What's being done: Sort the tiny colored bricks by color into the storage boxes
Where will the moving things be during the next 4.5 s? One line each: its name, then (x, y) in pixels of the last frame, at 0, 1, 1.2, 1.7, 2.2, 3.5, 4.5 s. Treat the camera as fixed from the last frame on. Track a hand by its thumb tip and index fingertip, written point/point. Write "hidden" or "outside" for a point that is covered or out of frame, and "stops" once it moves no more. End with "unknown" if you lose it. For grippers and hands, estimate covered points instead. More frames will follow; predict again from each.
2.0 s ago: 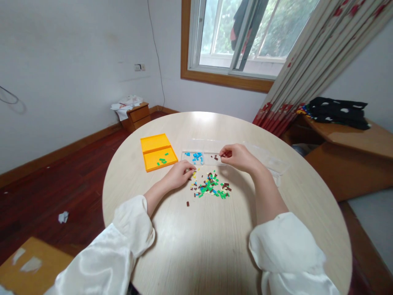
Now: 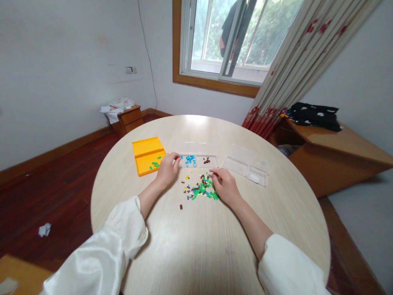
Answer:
tiny green brick: hidden hidden hidden hidden hidden (197, 177) (153, 156)
left hand: (179, 159)/(181, 161) (182, 162)/(184, 161) (183, 163)/(185, 163) (197, 175)/(198, 173) (181, 163)/(181, 164) (198, 179)/(199, 180) (155, 159)/(155, 156)
right hand: (214, 175)/(207, 173) (214, 180)/(206, 182) (210, 181)/(206, 183) (207, 175)/(204, 177) (213, 173)/(206, 170) (197, 178)/(197, 181) (212, 186)/(208, 186)

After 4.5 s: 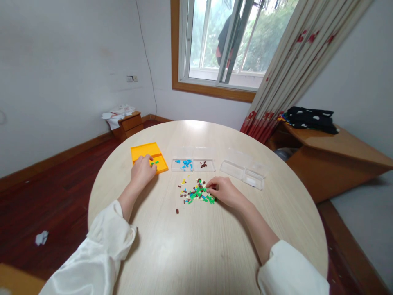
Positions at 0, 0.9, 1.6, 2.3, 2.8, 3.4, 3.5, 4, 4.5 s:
tiny green brick: (208, 189) (195, 185) (152, 161) hidden hidden hidden hidden hidden hidden
tiny green brick: hidden hidden hidden (204, 188) (203, 182) (178, 169) (169, 164) (154, 161) hidden
tiny green brick: hidden hidden hidden hidden hidden hidden hidden (202, 190) (193, 184)
left hand: (153, 164)/(152, 161) (196, 187)/(198, 187) (153, 163)/(152, 163) (168, 165)/(170, 163) (192, 183)/(193, 181) (177, 170)/(178, 171) (169, 165)/(169, 165) (155, 162)/(155, 161) (192, 182)/(194, 181)
right hand: (209, 190)/(205, 191) (194, 184)/(196, 185) (207, 190)/(202, 192) (207, 189)/(201, 191) (206, 184)/(203, 183) (206, 187)/(202, 189) (207, 189)/(201, 190) (204, 189)/(202, 192) (193, 185)/(192, 188)

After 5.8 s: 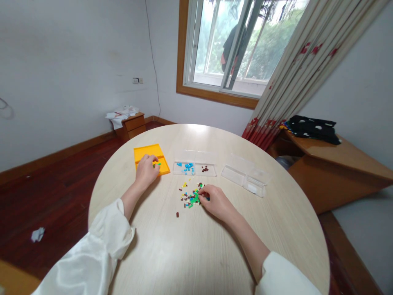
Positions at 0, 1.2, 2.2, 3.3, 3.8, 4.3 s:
left hand: (156, 164)/(158, 163) (191, 184)/(190, 187) (179, 176)/(181, 176) (192, 190)/(191, 193) stops
right hand: (201, 196)/(198, 196) (197, 189)/(194, 193) (198, 197)/(194, 198) (199, 194)/(196, 196) stops

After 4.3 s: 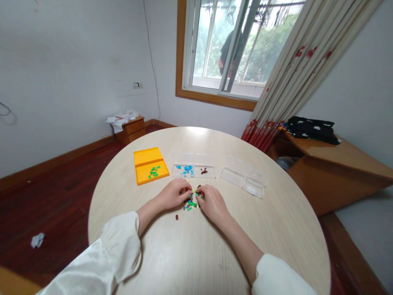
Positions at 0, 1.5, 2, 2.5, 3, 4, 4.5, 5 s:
tiny green brick: (195, 193) (154, 165) hidden hidden hidden hidden hidden hidden
tiny green brick: hidden hidden hidden hidden hidden hidden (192, 194) (157, 167)
left hand: (191, 192)/(191, 195) (160, 163)/(161, 162) (155, 164)/(155, 157) (190, 190)/(192, 187) (187, 186)/(188, 188) (183, 184)/(184, 181) (192, 194)/(192, 196) (155, 164)/(153, 165)
right hand: (198, 195)/(196, 195) (198, 194)/(196, 190) (197, 193)/(195, 193) (194, 189)/(192, 192) (195, 189)/(192, 192) (196, 195)/(195, 200) (195, 192)/(194, 200) (197, 199)/(189, 202)

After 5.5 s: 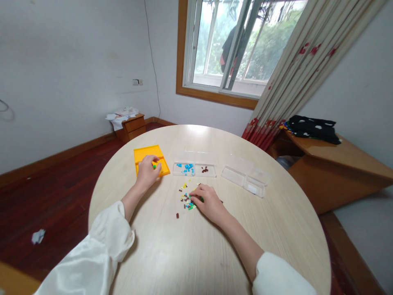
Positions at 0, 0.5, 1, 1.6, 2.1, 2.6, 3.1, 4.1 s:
tiny green brick: hidden (193, 190) (187, 183) (151, 160) hidden hidden hidden hidden
tiny green brick: hidden hidden hidden hidden hidden (199, 190) (196, 188) (156, 162)
left hand: (159, 163)/(159, 162) (189, 188)/(190, 186) (186, 181)/(187, 184) (150, 160)/(150, 161) (168, 166)/(169, 166) (191, 187)/(190, 185) (195, 190)/(195, 191) (156, 163)/(159, 161)
right hand: (192, 198)/(188, 197) (194, 189)/(192, 193) (199, 187)/(197, 191) (202, 197)/(203, 199) (204, 194)/(204, 198) (199, 190)/(198, 194) (195, 187)/(194, 192) (205, 200)/(202, 205)

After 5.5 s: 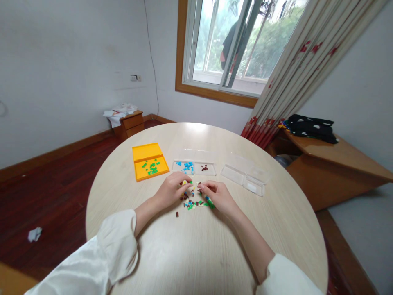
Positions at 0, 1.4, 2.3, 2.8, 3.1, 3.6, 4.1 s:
tiny green brick: (191, 182) (151, 159) hidden hidden hidden hidden hidden
tiny green brick: hidden (201, 191) (197, 188) (167, 163) (151, 159) hidden hidden
left hand: (191, 183)/(191, 184) (150, 159)/(150, 159) (195, 188)/(197, 190) (167, 164)/(168, 166) (149, 161)/(151, 160) (169, 166)/(171, 166) (195, 189)/(197, 190)
right hand: (199, 185)/(197, 191) (205, 193)/(202, 196) (196, 188)/(196, 192) (207, 184)/(203, 185) (205, 186)/(199, 186) (206, 185)/(204, 188) (195, 188)/(193, 190)

